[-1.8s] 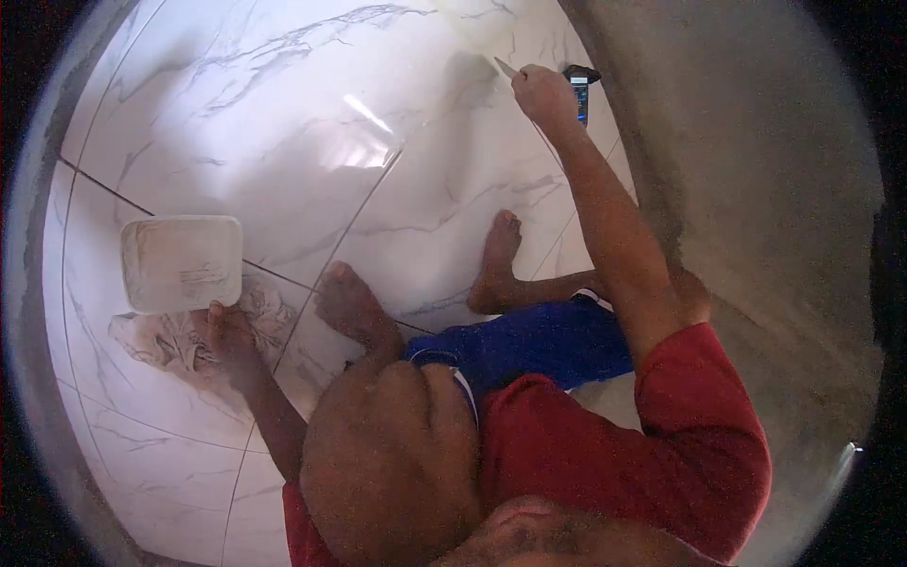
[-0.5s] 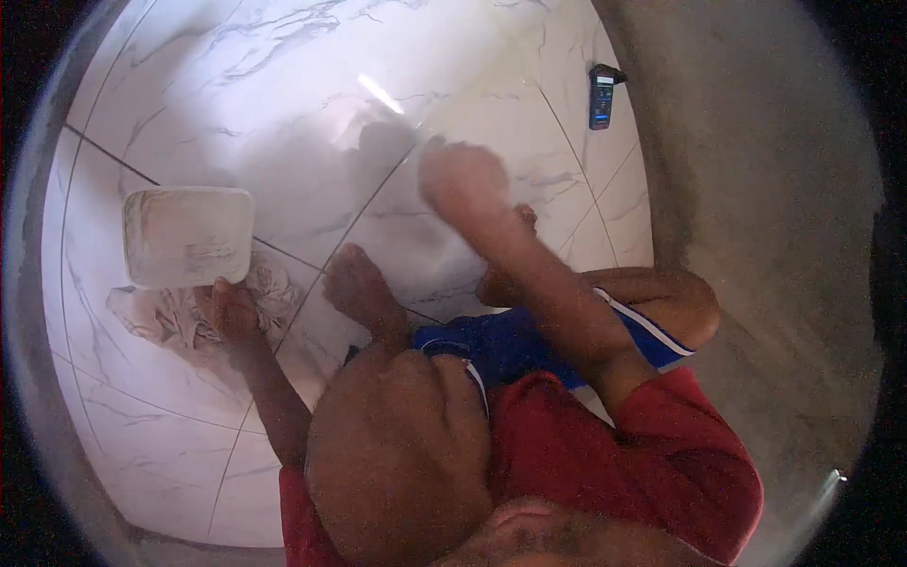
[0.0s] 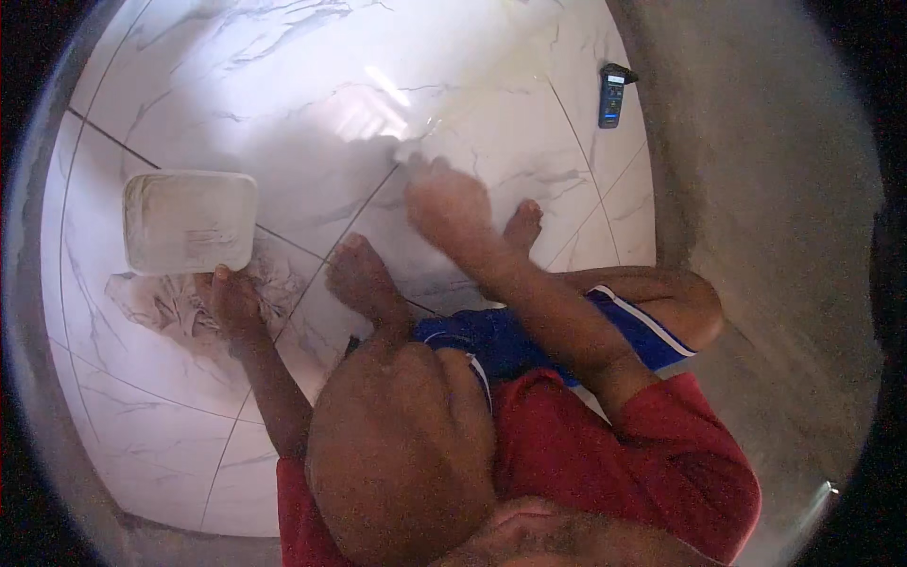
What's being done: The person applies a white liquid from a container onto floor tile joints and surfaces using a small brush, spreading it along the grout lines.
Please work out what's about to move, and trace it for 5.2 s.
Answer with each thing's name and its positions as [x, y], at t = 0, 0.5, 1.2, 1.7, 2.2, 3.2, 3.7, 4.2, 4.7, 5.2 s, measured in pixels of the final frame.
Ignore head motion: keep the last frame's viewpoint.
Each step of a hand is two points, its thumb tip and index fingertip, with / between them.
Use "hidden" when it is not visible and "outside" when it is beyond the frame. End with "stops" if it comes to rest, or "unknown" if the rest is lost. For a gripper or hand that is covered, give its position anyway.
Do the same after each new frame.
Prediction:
white rectangular plastic container: [190, 223] [188, 220] [174, 215] [162, 243] [188, 238] [218, 215] [227, 215] [229, 209] [229, 208] [222, 218]
small paint brush: [412, 160] [547, 75] [563, 102] [545, 63] [573, 117] [565, 105] [574, 105] [545, 52] [568, 86] [548, 82]
left hand: [219, 269]/[202, 239] [214, 270]/[195, 243] [203, 262]/[184, 236] [195, 306]/[179, 261] [221, 306]/[200, 257] [274, 271]/[231, 239] [260, 286]/[230, 238] [255, 279]/[236, 237] [253, 281]/[235, 239] [248, 292]/[229, 251]
right hand: [420, 184]/[426, 167] [552, 83]/[553, 72] [574, 117]/[571, 99] [557, 77]/[553, 63] [585, 130]/[579, 118] [581, 119]/[575, 103] [590, 116]/[582, 102] [554, 67]/[555, 59] [574, 99]/[576, 89] [561, 96]/[562, 84]

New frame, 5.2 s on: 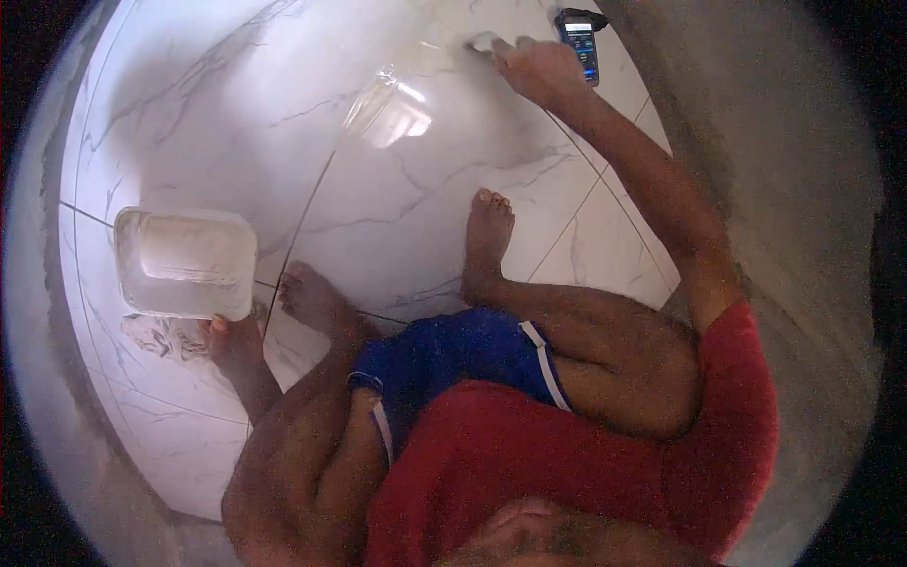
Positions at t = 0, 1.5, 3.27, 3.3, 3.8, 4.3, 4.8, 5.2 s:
small paint brush: [485, 50] [510, 76] [515, 75] [515, 75] [528, 88] [489, 28] [528, 89] [516, 61]
left hand: [210, 323]/[201, 287] [223, 313]/[203, 280] [212, 316]/[203, 279] [211, 317]/[203, 279] [214, 317]/[207, 278] [221, 304]/[212, 280] [226, 303]/[213, 278] [232, 298]/[215, 282]
right hand: [503, 61]/[504, 47] [529, 89]/[521, 71] [546, 85]/[532, 72] [546, 85]/[532, 72] [557, 95]/[542, 82] [503, 38]/[506, 25] [540, 98]/[547, 92] [531, 72]/[538, 70]

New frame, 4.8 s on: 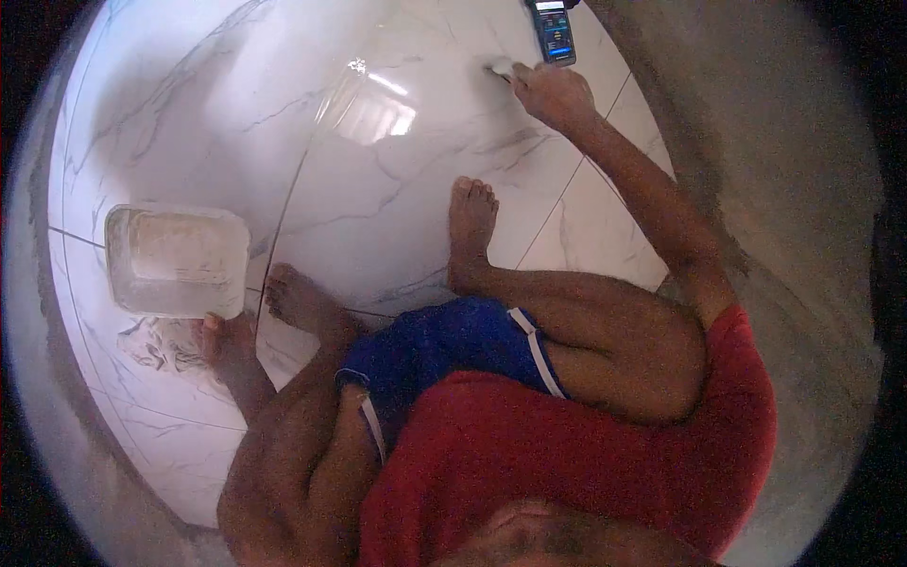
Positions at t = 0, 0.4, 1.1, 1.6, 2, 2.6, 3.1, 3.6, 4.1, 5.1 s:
white rectangular plastic container: [177, 262] [178, 263] [185, 250] [176, 242] [173, 224] [173, 224] [172, 224] [177, 243] [181, 269] [174, 261]
small paint brush: [503, 72] [489, 45] [411, 6] [375, 61] [391, 91] [325, 158] [380, 129] [444, 20] [389, 69] [331, 169]
left hand: [214, 309]/[201, 286] [220, 304]/[203, 290] [208, 315]/[199, 275] [205, 306]/[190, 259] [197, 288]/[181, 241] unknown
right hand: [516, 80]/[524, 74] [505, 55]/[512, 53] [421, 14]/[431, 11] [385, 84]/[404, 81] [394, 108]/[411, 110] [339, 191]/[348, 186] [401, 142]/[400, 118] [472, 18]/[453, 4] [420, 56]/[395, 51] [372, 167]/[344, 158]

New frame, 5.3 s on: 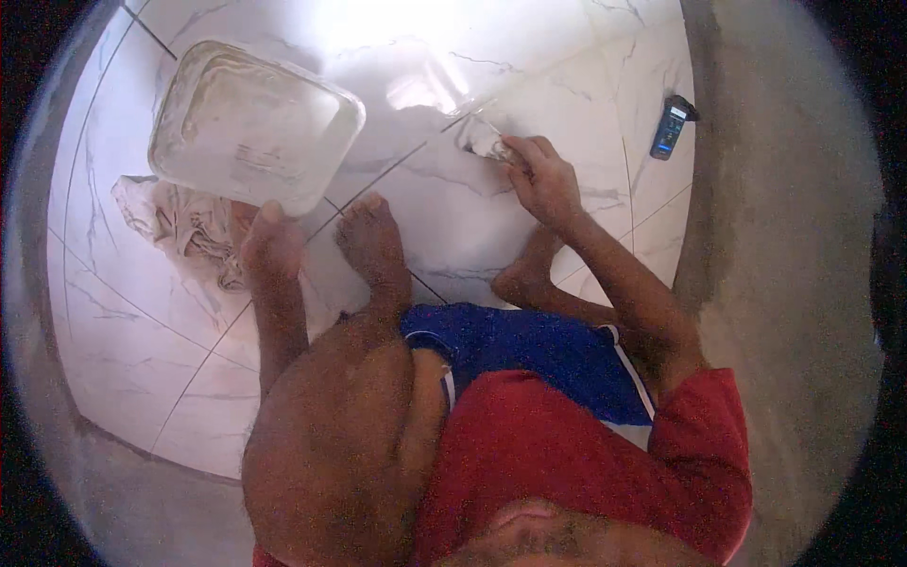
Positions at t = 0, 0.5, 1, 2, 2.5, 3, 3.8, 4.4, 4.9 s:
white rectangular plastic container: [256, 128] [279, 97] [288, 90] [285, 92] [277, 97] [274, 94] [268, 95] [281, 89] [273, 97]
small paint brush: [488, 143] [471, 173] [467, 172] [463, 130] [473, 128] [491, 128] [598, 62] [512, 119] [579, 83]
left hand: [272, 205]/[251, 157] [285, 174]/[271, 126] [290, 165]/[276, 120] [287, 172]/[275, 123] [275, 171]/[272, 126] [272, 168]/[267, 123] [267, 165]/[265, 122] [277, 160]/[272, 117] [272, 168]/[268, 130]
right hand: [508, 169]/[505, 143] [483, 202]/[494, 177] [464, 192]/[481, 166] [474, 170]/[480, 142] [478, 162]/[491, 135] [498, 152]/[510, 134] [605, 79]/[607, 84] [499, 156]/[511, 144] [582, 108]/[587, 110]

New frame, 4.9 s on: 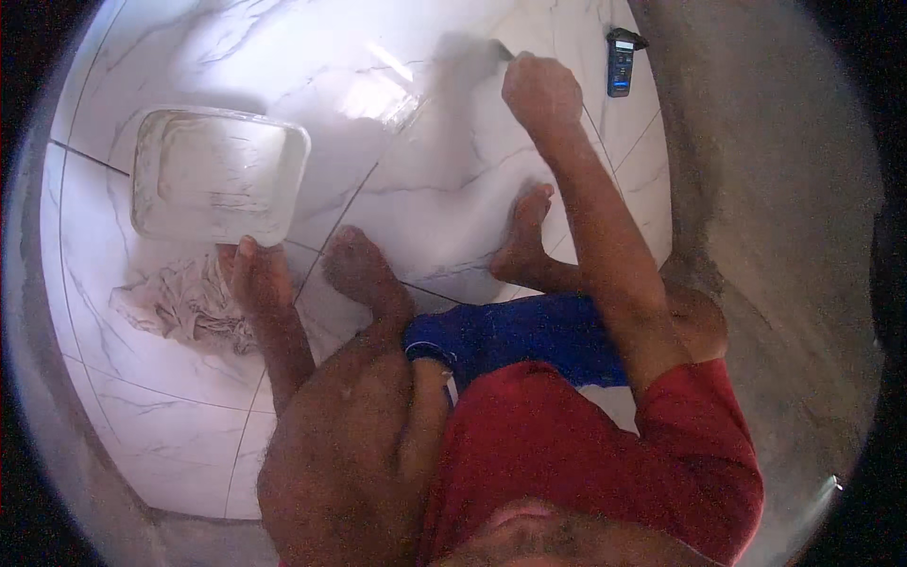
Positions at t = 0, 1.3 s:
small paint brush: [506, 55] [432, 168]
right hand: [516, 79]/[522, 78] [457, 204]/[450, 169]

